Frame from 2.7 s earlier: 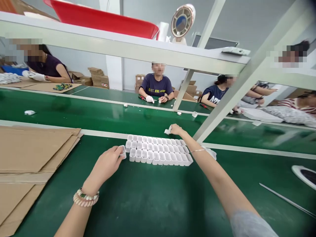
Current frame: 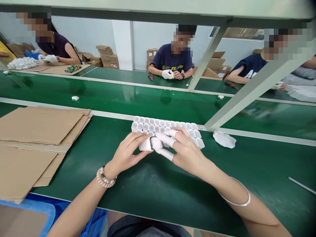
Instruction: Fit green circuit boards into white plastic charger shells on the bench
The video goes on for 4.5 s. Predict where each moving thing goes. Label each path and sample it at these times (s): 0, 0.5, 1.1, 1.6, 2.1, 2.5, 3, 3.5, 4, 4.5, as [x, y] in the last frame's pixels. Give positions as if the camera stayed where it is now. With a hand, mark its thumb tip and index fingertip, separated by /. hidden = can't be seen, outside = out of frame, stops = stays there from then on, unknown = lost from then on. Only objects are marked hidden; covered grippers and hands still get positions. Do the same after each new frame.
white plastic charger shell: [146, 144] [155, 137] [142, 127] [160, 117] [175, 109] stops
green circuit board with white pad: [156, 143] [144, 133] [133, 125] hidden hidden hidden hidden hidden hidden hidden
left hand: [149, 151]/[151, 137] [152, 152]/[146, 133] [137, 134]/[127, 120] [133, 129]/[131, 126] [152, 118]/[148, 118] outside outside outside outside outside

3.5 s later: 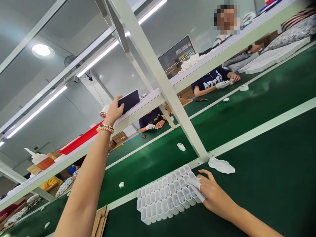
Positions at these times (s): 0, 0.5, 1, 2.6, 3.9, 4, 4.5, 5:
smartphone: [129, 101] [128, 101] [129, 102] [136, 104] stops
white plastic charger shell: hidden hidden hidden [141, 218] [133, 214] [131, 213] outside outside
green circuit board with white pad: [121, 185] [121, 185] [121, 185] [121, 185] [110, 191] [115, 194] outside outside
left hand: [123, 105]/[124, 97] [125, 105]/[122, 100] [121, 99]/[122, 101] [144, 117]/[137, 103] [137, 218]/[137, 220] [134, 218]/[132, 214] [133, 231]/[127, 227] outside/[126, 220]
right hand: [199, 186]/[194, 192] [197, 187]/[193, 193] [196, 188]/[194, 194] [201, 188]/[187, 182] [134, 177]/[137, 172] [138, 186]/[142, 179] outside/[123, 220] outside/[119, 231]

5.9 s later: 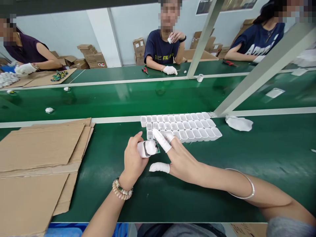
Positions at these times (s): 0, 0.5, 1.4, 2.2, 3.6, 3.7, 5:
white plastic charger shell: [143, 149] [142, 150] [172, 99] outside stops
green circuit board with white pad: [151, 147] [147, 149] [166, 98] hidden hidden hidden hidden
left hand: [146, 147]/[143, 133] [147, 146]/[142, 136] [147, 141]/[141, 127] [147, 139]/[137, 125] stops
right hand: [151, 166]/[154, 130] [154, 166]/[150, 149] [166, 102]/[163, 95] [247, 117]/[246, 109] [233, 117]/[231, 114] [231, 118]/[229, 116] [237, 120]/[230, 118]

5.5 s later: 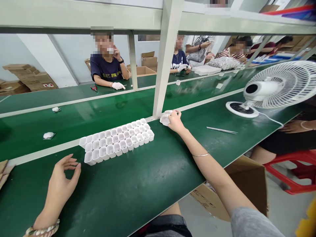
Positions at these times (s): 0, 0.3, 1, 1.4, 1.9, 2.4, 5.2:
left hand: [83, 164]/[72, 153] [83, 164]/[72, 153] [81, 164]/[69, 153] [81, 164]/[70, 153] [80, 165]/[69, 154] [81, 165]/[70, 154] [85, 152]/[84, 145]
right hand: [169, 121]/[163, 118] [169, 120]/[165, 119] [171, 122]/[166, 118] [169, 118]/[170, 119] [170, 121]/[170, 118] [169, 121]/[169, 119] [179, 113]/[179, 116]

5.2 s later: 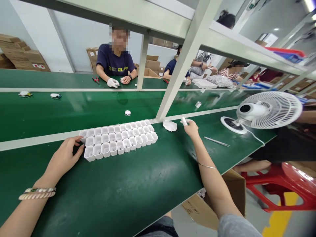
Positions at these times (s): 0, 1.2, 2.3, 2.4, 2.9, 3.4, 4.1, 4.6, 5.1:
white plastic charger shell: [82, 136] [66, 140] hidden hidden hidden hidden hidden hidden hidden
green circuit board with white pad: [128, 113] [130, 106] [122, 136] [120, 136] [125, 136] [126, 137] [108, 128] [108, 135] [90, 132]
left hand: [84, 145]/[82, 138] [77, 140]/[70, 134] [75, 124]/[99, 124] [78, 126]/[98, 124] [89, 129]/[105, 125] [96, 128]/[111, 126] [71, 125]/[93, 123] [82, 131]/[96, 127] [80, 112]/[97, 141]
right hand: [183, 119]/[181, 123] [129, 110]/[130, 105] [124, 143]/[112, 116] [124, 142]/[108, 119] [132, 140]/[118, 115] [132, 139]/[120, 111] [115, 154]/[109, 126] [107, 165]/[94, 135] [109, 152]/[102, 120]

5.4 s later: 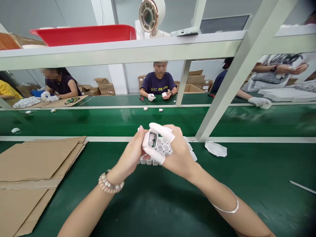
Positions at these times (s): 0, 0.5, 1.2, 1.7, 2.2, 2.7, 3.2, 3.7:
white plastic charger shell: [150, 140] [155, 132] [158, 133] [158, 133] [158, 133] [158, 133] hidden hidden
green circuit board with white pad: [152, 140] [167, 129] hidden hidden hidden hidden hidden hidden
white plastic charger shell: hidden [131, 140] [103, 128] [103, 126] [121, 142] [124, 142] [129, 144] [127, 138]
green circuit board with white pad: [131, 130] [131, 130] [131, 132] [123, 125] [143, 144] [138, 146] [140, 145] [132, 137]
left hand: [144, 125]/[151, 135] [127, 145]/[132, 141] [104, 127]/[106, 128] [105, 128]/[102, 116] [130, 133]/[127, 131] [129, 131]/[133, 127] [133, 133]/[137, 129] [130, 131]/[133, 127]
right hand: [149, 145]/[149, 123] [169, 132]/[167, 125] [148, 131]/[149, 127] [146, 124]/[147, 120] [147, 154]/[142, 132] [141, 154]/[131, 133] [141, 153]/[136, 127] [126, 161]/[128, 140]

